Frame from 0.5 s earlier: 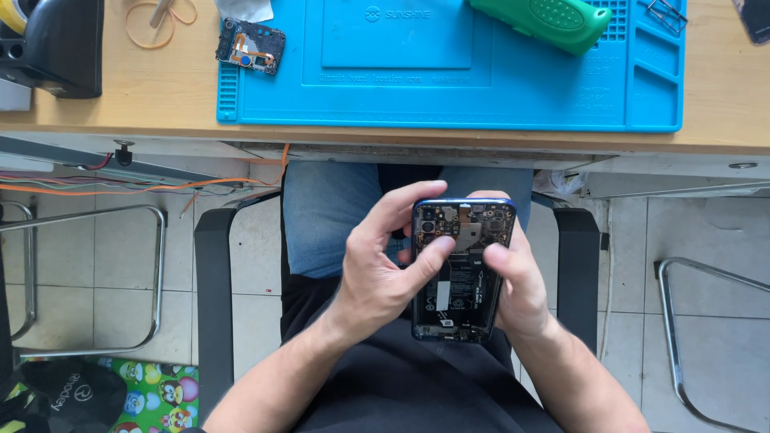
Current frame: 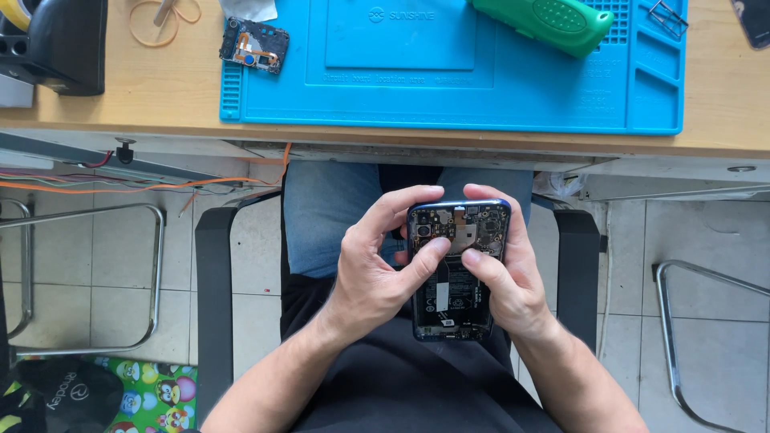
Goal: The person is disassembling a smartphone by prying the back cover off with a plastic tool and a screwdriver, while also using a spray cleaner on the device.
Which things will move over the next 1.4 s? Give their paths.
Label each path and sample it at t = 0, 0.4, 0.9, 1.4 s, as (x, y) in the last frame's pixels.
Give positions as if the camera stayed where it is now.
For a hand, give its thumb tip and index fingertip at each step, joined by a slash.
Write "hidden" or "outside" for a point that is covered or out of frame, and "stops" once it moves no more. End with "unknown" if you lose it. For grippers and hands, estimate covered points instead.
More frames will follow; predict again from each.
opened blue smartphone with exposed internals: (457, 271) (456, 272) (452, 261) (451, 187)
left hand: (446, 240)/(437, 185) (444, 243)/(440, 193) (446, 256)/(426, 183) (468, 257)/(457, 158)
right hand: (467, 251)/(472, 188) (461, 252)/(462, 189) (463, 239)/(469, 177) (463, 194)/(493, 142)

